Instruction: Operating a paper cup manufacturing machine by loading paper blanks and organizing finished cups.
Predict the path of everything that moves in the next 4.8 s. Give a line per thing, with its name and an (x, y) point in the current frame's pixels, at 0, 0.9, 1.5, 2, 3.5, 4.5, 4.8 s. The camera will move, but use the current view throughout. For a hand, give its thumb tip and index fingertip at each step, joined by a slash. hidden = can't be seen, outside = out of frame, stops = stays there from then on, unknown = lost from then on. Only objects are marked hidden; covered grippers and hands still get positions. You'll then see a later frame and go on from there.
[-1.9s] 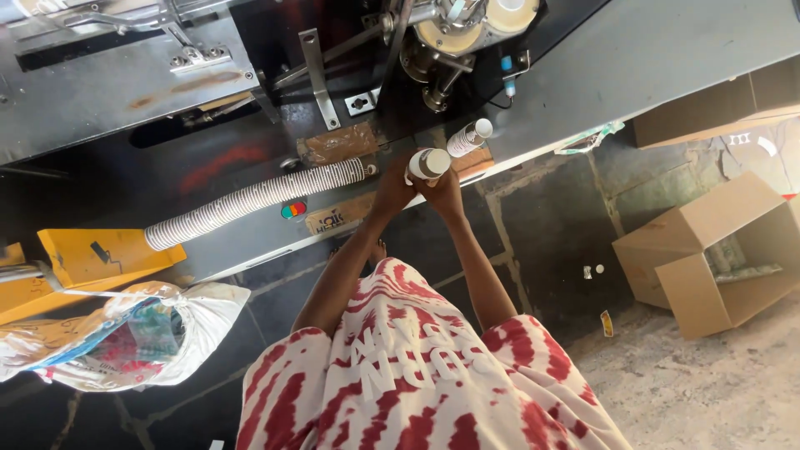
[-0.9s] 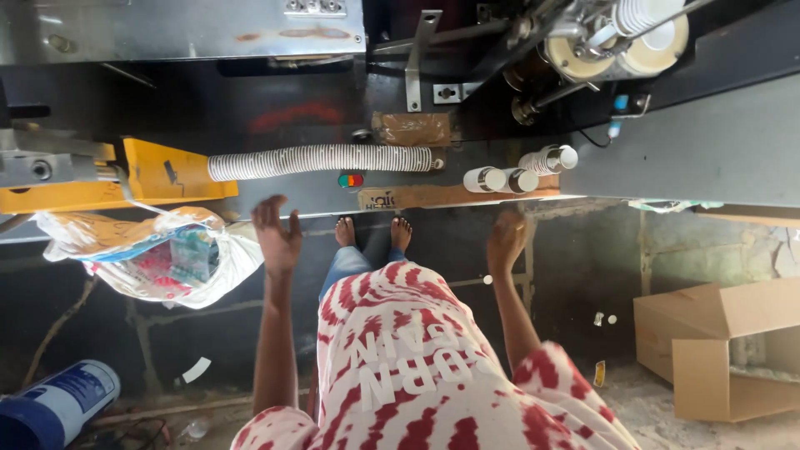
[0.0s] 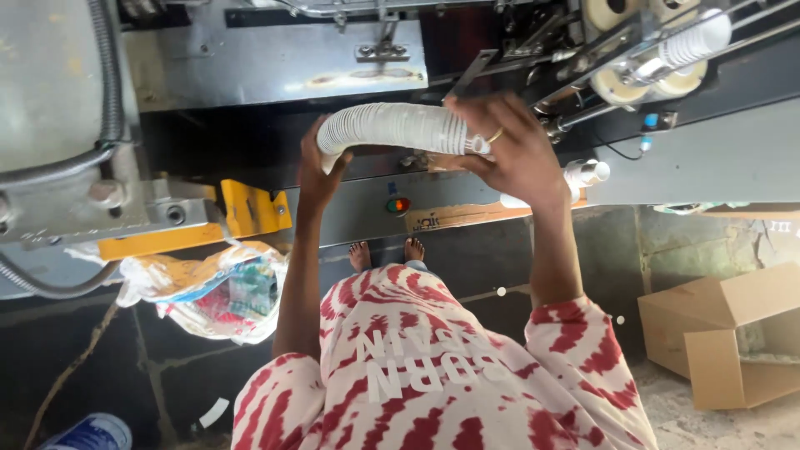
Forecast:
long stack of paper cups: (398, 126) (366, 68) (356, 136) (339, 143) (331, 158) (324, 150) (328, 148)
left hand: (351, 154)/(321, 120) (345, 149)/(318, 120) (344, 153)/(314, 119) (342, 150)/(315, 117) (344, 153)/(318, 118) (327, 146)/(312, 113) (330, 148)/(313, 113)
right hand: (448, 161)/(450, 93) (343, 142)/(346, 107) (345, 169)/(348, 146) (354, 146)/(360, 101) (344, 156)/(337, 134) (338, 147)/(334, 108) (343, 151)/(345, 102)

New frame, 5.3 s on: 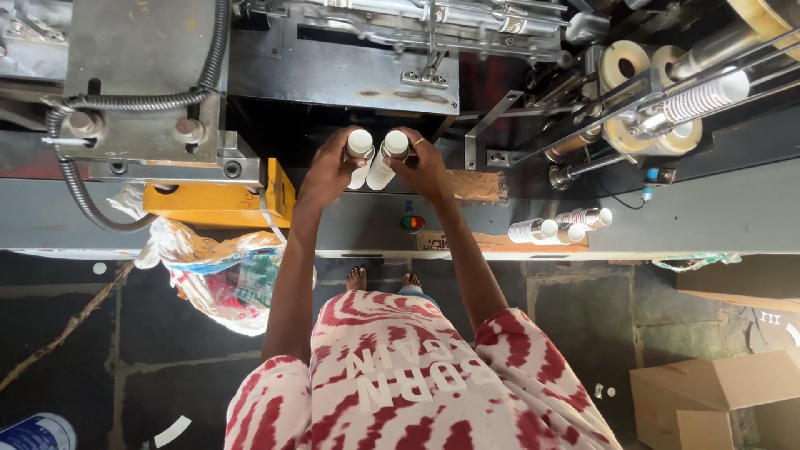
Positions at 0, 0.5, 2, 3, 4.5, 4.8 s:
long stack of paper cups: (389, 157) (385, 156) (381, 184) stops
medium stack of paper cups: (359, 155) (361, 154) (354, 189) stops
clear plastic sleeve with green print: hidden hidden hidden (156, 411) (362, 297) (362, 320)
left hand: (367, 161)/(360, 128) (366, 160)/(361, 128) (277, 287)/(258, 284) (161, 397)/(161, 376) (347, 271)/(357, 269) (383, 278)/(384, 289)
right hand: (384, 160)/(393, 129) (379, 161)/(391, 128) (394, 245)/(392, 239) (254, 317)/(253, 314) (371, 310)/(380, 296) (387, 334)/(390, 327)

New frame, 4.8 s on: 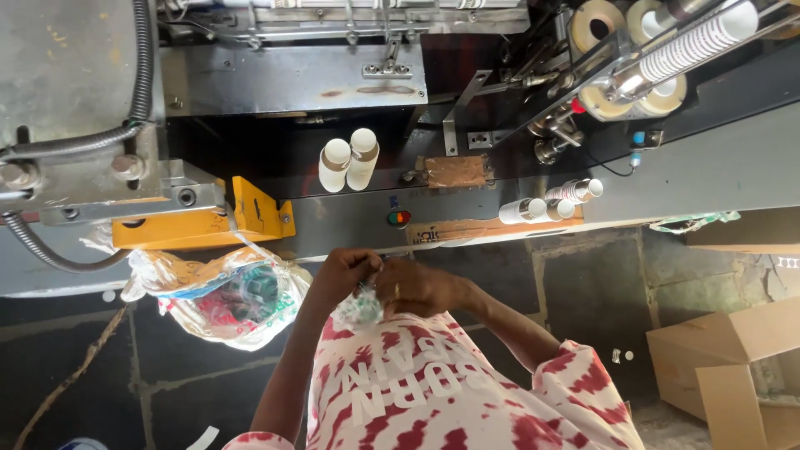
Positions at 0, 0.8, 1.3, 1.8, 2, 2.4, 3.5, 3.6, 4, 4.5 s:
short stack of paper cups: (521, 211) (521, 211) (521, 211) (481, 232) (475, 242) (486, 240) (449, 270) (454, 259) (418, 274) hidden
short stack of paper cups: (558, 210) (558, 210) (558, 210) (558, 210) (558, 210) (530, 224) (508, 234) (497, 237) hidden hidden
clear plastic sleeve with green print: (360, 306) (328, 265) (469, 260) (466, 239) (463, 248) (485, 236) (469, 238) (466, 235) (438, 248) (450, 280)
left hand: (377, 263)/(379, 274) (386, 287)/(403, 285) (474, 241)/(463, 236) (491, 219)/(481, 218) (484, 226)/(476, 226) (517, 210)/(509, 207) (493, 253)/(491, 231) (479, 255)/(476, 232) (455, 249)/(446, 237) (451, 279)/(457, 272)
right hand: (385, 317)/(387, 309) (420, 279)/(415, 279) (502, 252)/(493, 251) (496, 241)/(484, 241) (490, 247)/(482, 246) (529, 231)/(521, 234) (500, 179)/(505, 191) (491, 185)/(501, 179) (464, 232)/(453, 221) (440, 243)/(445, 243)

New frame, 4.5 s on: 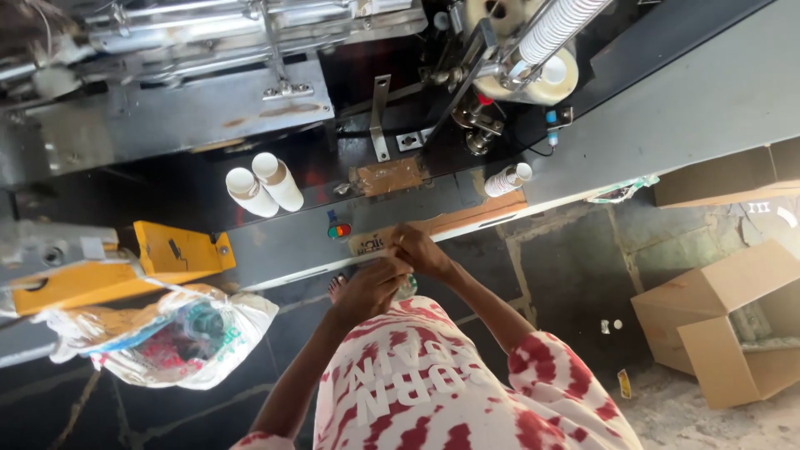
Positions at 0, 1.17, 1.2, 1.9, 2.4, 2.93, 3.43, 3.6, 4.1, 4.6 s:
clear plastic sleeve with green print: (402, 286) (402, 262) (405, 261) (421, 268) (791, 342) hidden hidden hidden hidden hidden
clear plastic sleeve with green print: hidden hidden hidden hidden hidden hidden hidden hidden (181, 346) outside
left hand: (400, 286)/(403, 278) (401, 257)/(402, 256) (401, 259)/(403, 254) (412, 224)/(417, 224) (411, 303)/(410, 289) (210, 343)/(194, 350) (180, 335)/(178, 338) (181, 330)/(182, 326) (154, 354)/(151, 340) outside
right hand: (390, 251)/(396, 250) (405, 255)/(405, 241) (408, 254)/(407, 239) (417, 274)/(414, 273) (651, 335)/(654, 350) (425, 322)/(425, 310) (423, 296)/(418, 277) (366, 303)/(363, 293) (189, 339)/(178, 330) (226, 343)/(199, 336)

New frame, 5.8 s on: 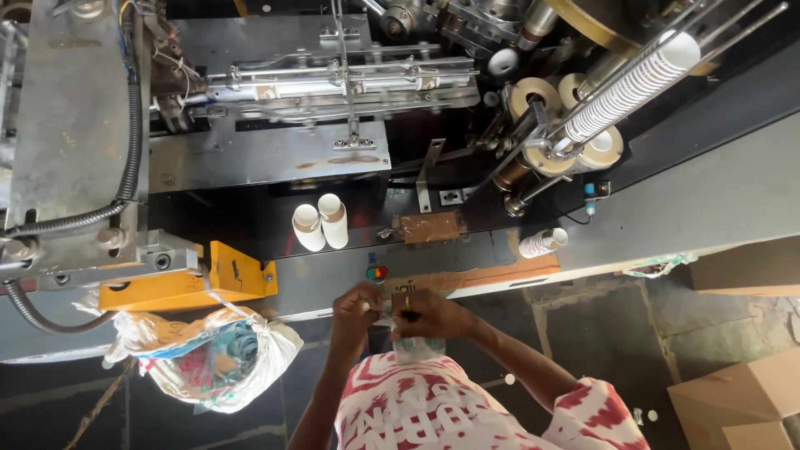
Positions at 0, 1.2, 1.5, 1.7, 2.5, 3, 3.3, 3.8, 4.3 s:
long stack of paper cups: (332, 221) (332, 221) (359, 236) (378, 262) (393, 300) (363, 308) (388, 314) (413, 316) (369, 315)
clear plastic sleeve with green print: (410, 335) (365, 240) (375, 248) (389, 272) (410, 275) (370, 299) (393, 307) (413, 313) (371, 311)
left hand: (384, 317)/(382, 307) (341, 240)/(346, 237) (346, 244)/(349, 247) (350, 256)/(353, 253) (423, 294)/(421, 276) (395, 259)/(387, 269) (401, 286)/(403, 266) (408, 297)/(403, 295) (402, 298)/(405, 296)
right hand: (393, 341)/(401, 328) (341, 196)/(339, 199) (349, 217)/(354, 216) (354, 229)/(361, 227) (426, 213)/(432, 220) (412, 270)/(404, 257) (416, 272)/(411, 268) (414, 294)/(413, 298) (404, 293)/(402, 295)

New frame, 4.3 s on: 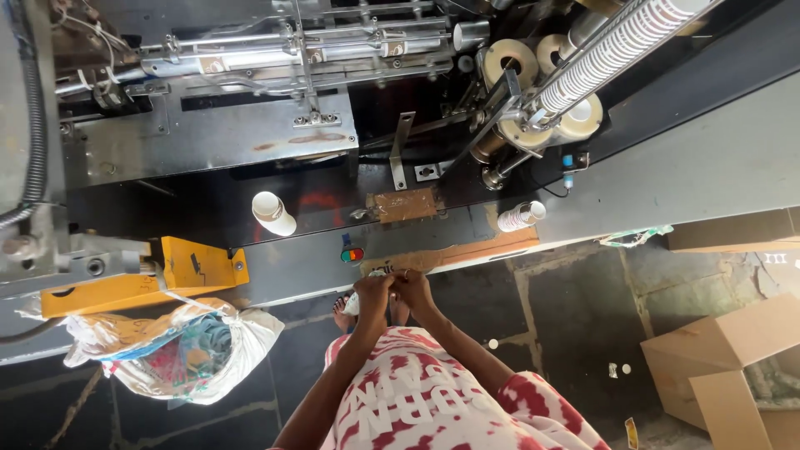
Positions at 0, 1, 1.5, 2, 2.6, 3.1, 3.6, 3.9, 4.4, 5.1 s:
long stack of paper cups: (355, 304) (446, 320) outside hidden hidden hidden hidden hidden hidden hidden
clear plastic sleeve with green print: (358, 300) (441, 314) outside hidden hidden hidden hidden hidden hidden hidden
long stack of striped paper cups: (615, 53) (615, 53) (615, 53) (615, 53) (644, 18) (646, 25) outside (519, 145) (510, 196) (510, 204)
left hand: (388, 284)/(392, 283) (431, 256)/(426, 259) (410, 313)/(396, 305) (408, 321)/(398, 302) (381, 326)/(366, 309) (383, 326)/(367, 313) (410, 328)/(417, 297) (450, 226)/(410, 177) (440, 248)/(431, 205) (434, 260)/(425, 220)
right hand: (390, 280)/(387, 282) (439, 292)/(434, 292) (652, 342)/(667, 346) (590, 124)/(631, 92) (597, 56)/(636, 6) (604, 52)/(645, 4) (799, 28)/outside (438, 219)/(437, 178) (459, 239)/(461, 207) (467, 240)/(473, 217)

